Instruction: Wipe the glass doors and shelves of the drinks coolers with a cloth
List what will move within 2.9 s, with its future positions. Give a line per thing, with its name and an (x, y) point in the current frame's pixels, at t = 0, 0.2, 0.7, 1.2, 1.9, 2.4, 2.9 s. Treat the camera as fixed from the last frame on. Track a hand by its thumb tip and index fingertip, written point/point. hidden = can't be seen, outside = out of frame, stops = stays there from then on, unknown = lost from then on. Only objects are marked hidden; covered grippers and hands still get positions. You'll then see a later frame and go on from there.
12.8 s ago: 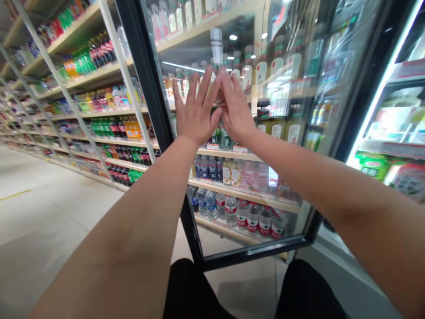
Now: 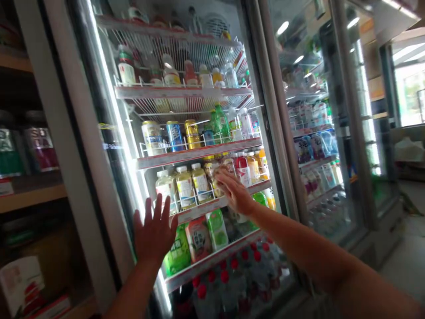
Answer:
crumpled beige cloth: (222, 175) (234, 172) (231, 170) (230, 159) (198, 176) (193, 200) (200, 203)
left hand: (174, 213)/(167, 194) (175, 213)/(168, 194) (175, 213)/(168, 194) (175, 213)/(167, 195) (176, 213)/(168, 196) (216, 212)/(203, 191) (210, 216)/(213, 199)
right hand: (223, 186)/(213, 177) (231, 185)/(223, 174) (232, 186)/(223, 176) (226, 170)/(222, 155) (194, 192)/(185, 176) unknown

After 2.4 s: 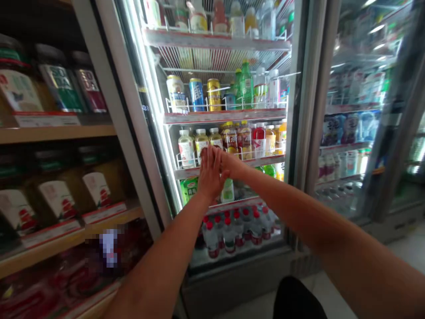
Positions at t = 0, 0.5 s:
left hand: (228, 169)/(220, 148) (222, 173)/(226, 160)

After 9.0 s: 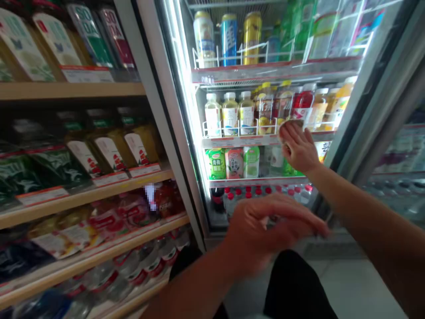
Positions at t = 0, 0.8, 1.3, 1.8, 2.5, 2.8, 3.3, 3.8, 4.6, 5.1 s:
crumpled beige cloth: (291, 129) (266, 138) (243, 142) (286, 101) (252, 154) (288, 122) (246, 114) (253, 114) (212, 53) (228, 22)
right hand: (282, 146)/(280, 129) (264, 151)/(259, 134) (247, 151)/(237, 139) (271, 125)/(271, 107) (262, 158)/(254, 146) (275, 140)/(278, 122) (240, 136)/(252, 105) (327, 126)/(339, 106) (327, 129)/(339, 108) (326, 129)/(338, 110)

